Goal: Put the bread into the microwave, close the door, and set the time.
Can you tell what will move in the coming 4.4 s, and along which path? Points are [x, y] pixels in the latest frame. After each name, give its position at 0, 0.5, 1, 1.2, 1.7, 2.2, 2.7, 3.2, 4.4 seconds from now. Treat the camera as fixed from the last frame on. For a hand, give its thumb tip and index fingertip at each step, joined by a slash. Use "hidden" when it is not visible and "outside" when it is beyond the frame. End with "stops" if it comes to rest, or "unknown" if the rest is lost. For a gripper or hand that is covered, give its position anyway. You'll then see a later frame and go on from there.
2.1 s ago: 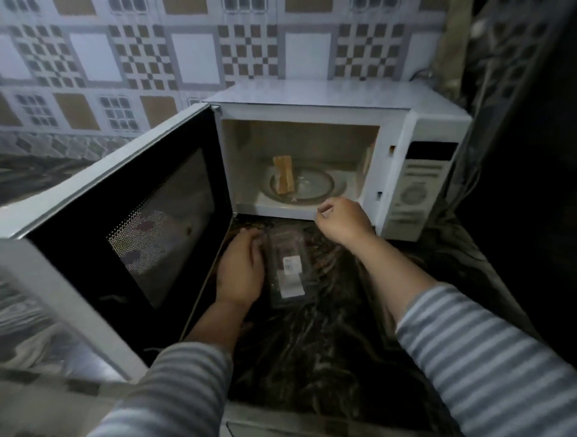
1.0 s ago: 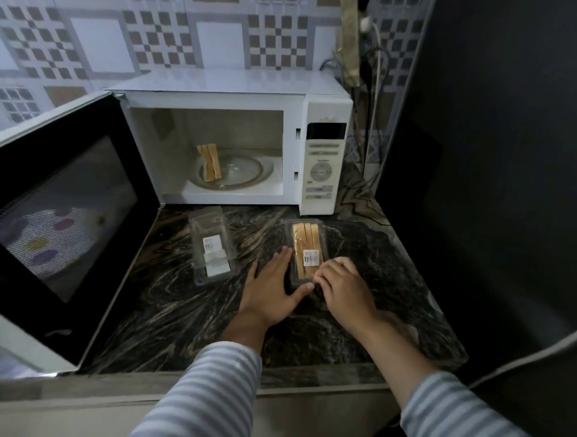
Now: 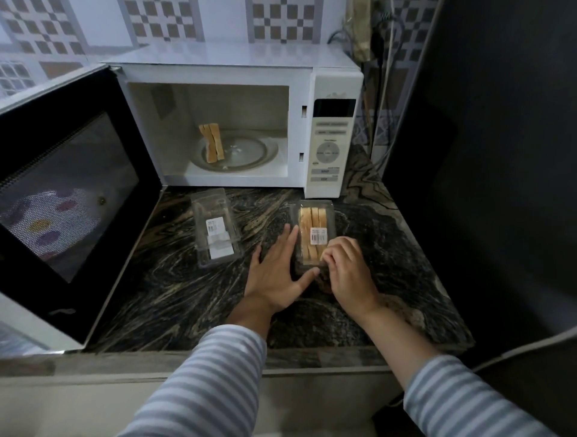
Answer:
triangular bread sandwich: [313, 232] [313, 232] [313, 226] [316, 226] [332, 240] [309, 170] [252, 141] [237, 140] [237, 141]
clear plastic sandwich box: [314, 233] [318, 209] [317, 198] [314, 199] [271, 229] stops
left hand: [316, 266]/[295, 224] [306, 192]/[308, 182] [301, 179]/[305, 178] [297, 188]/[304, 183] [248, 262]/[258, 248] [181, 245]/[173, 213] [187, 232]/[183, 223] [189, 234]/[185, 218] [202, 238]/[189, 214]
right hand: [329, 251]/[325, 257] [298, 229]/[318, 222] [307, 220]/[320, 227] [309, 220]/[332, 222] [323, 234]/[346, 238] [294, 160]/[316, 167] [234, 132]/[253, 137] [224, 130]/[235, 134] [212, 234]/[214, 206]

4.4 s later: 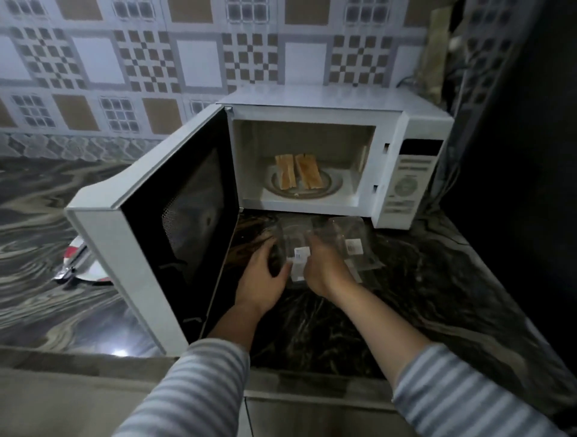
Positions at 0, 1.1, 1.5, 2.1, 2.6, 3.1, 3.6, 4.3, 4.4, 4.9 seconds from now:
clear plastic sandwich box: [298, 250] [291, 258] [285, 257] [292, 257] [292, 257] [292, 257] [292, 257] [297, 246] [297, 247] [307, 159]
clear plastic sandwich box: [353, 249] [353, 249] [351, 254] [352, 260] [354, 260] [357, 261] [355, 260] [351, 250] [352, 251] [370, 177]
left hand: [290, 261]/[277, 237] [279, 273]/[276, 266] [325, 246]/[322, 236] [345, 280]/[346, 274] [346, 280]/[346, 271] [343, 279]/[346, 269] [353, 278]/[346, 274] [313, 261]/[290, 224] [312, 261]/[290, 225] [331, 175]/[299, 128]
right hand: [305, 258]/[304, 231] [306, 280]/[304, 268] [366, 234]/[357, 227] [376, 281]/[376, 271] [370, 283]/[377, 272] [370, 285]/[377, 270] [369, 278]/[377, 269] [340, 255]/[362, 225] [340, 255]/[363, 226] [359, 181]/[394, 136]

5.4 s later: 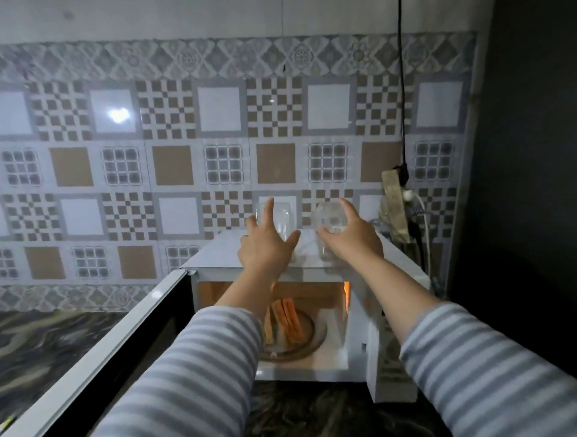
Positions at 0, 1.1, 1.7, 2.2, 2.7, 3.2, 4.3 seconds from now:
white microwave door with dark window: [135, 396] [135, 396] outside [248, 387] [272, 341] [274, 334] [271, 332]
left hand: [296, 230]/[268, 198] [203, 250]/[205, 241] [135, 322]/[163, 307] [269, 305]/[268, 277] [325, 290]/[296, 251] [336, 296]/[312, 254] outside/[340, 398]
right hand: [319, 223]/[340, 195] [174, 327]/[216, 286] outside/[47, 410] [296, 374]/[328, 320] [355, 293]/[374, 253] [349, 282]/[360, 251] [398, 403]/[407, 364]

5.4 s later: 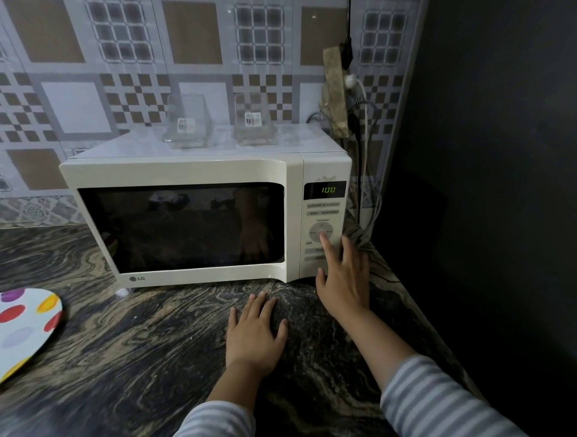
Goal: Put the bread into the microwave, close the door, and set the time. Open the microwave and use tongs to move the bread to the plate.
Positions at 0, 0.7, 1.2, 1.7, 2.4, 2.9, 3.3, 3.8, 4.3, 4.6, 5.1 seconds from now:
left hand: [286, 315]/[274, 290] [285, 316]/[273, 290] [285, 318]/[273, 291] [286, 317]/[274, 291] [286, 317]/[274, 290] [286, 316]/[272, 288] [293, 203]/[260, 159] [305, 193]/[261, 145] [307, 192]/[262, 148] [307, 194]/[259, 137] [307, 194]/[260, 141]
right hand: [321, 268]/[325, 232] [306, 312]/[306, 293] [306, 312]/[305, 292] [314, 299]/[317, 271] [319, 285]/[321, 248] [312, 299]/[311, 274] [316, 194]/[319, 161] [306, 158]/[306, 141] stops

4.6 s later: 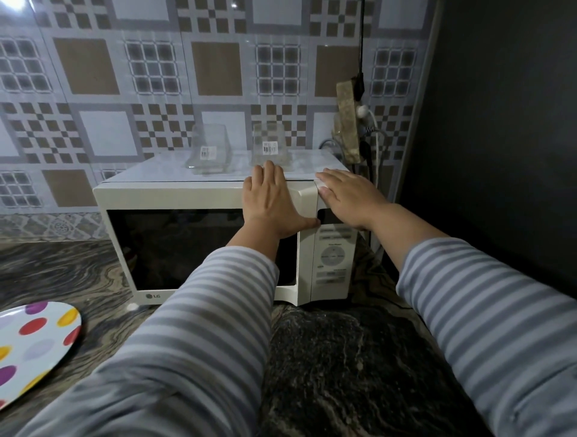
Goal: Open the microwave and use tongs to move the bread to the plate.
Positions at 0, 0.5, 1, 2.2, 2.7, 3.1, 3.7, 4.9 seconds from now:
white microwave door with dark window: [207, 247] [204, 247] [205, 250] [137, 314] [75, 346] [93, 339] stops
white polka-dot plate: [19, 350] [19, 350] [19, 350] [19, 350] [19, 350] [19, 350] [20, 360] outside
left hand: [320, 219]/[276, 165] [320, 219]/[276, 168] [324, 225]/[276, 173] [202, 371]/[170, 235] outside outside outside outside
right hand: [320, 186]/[319, 170] [320, 185]/[318, 170] [321, 184]/[318, 169] [161, 303]/[212, 247] outside/[44, 295] outside outside/[38, 346] outside

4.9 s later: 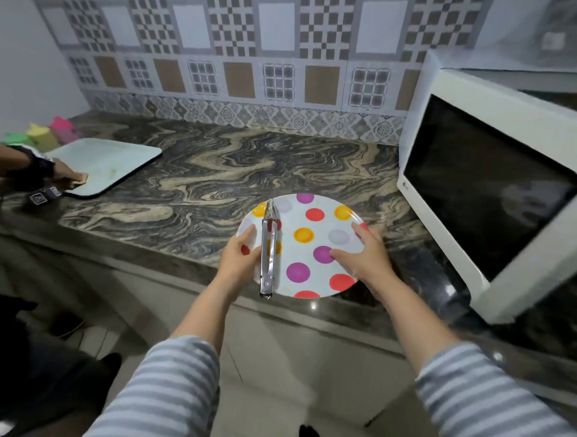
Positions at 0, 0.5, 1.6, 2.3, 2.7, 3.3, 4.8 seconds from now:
white polka-dot plate: [304, 245] [371, 348] outside outside outside outside outside
metal tongs: [269, 249] [319, 355] outside outside outside [572, 279] outside
left hand: [264, 243]/[252, 227] [319, 326]/[301, 294] outside outside/[539, 258] outside/[542, 259] outside/[529, 261] outside
right hand: [331, 250]/[351, 222] [411, 359]/[434, 314] outside outside outside outside outside

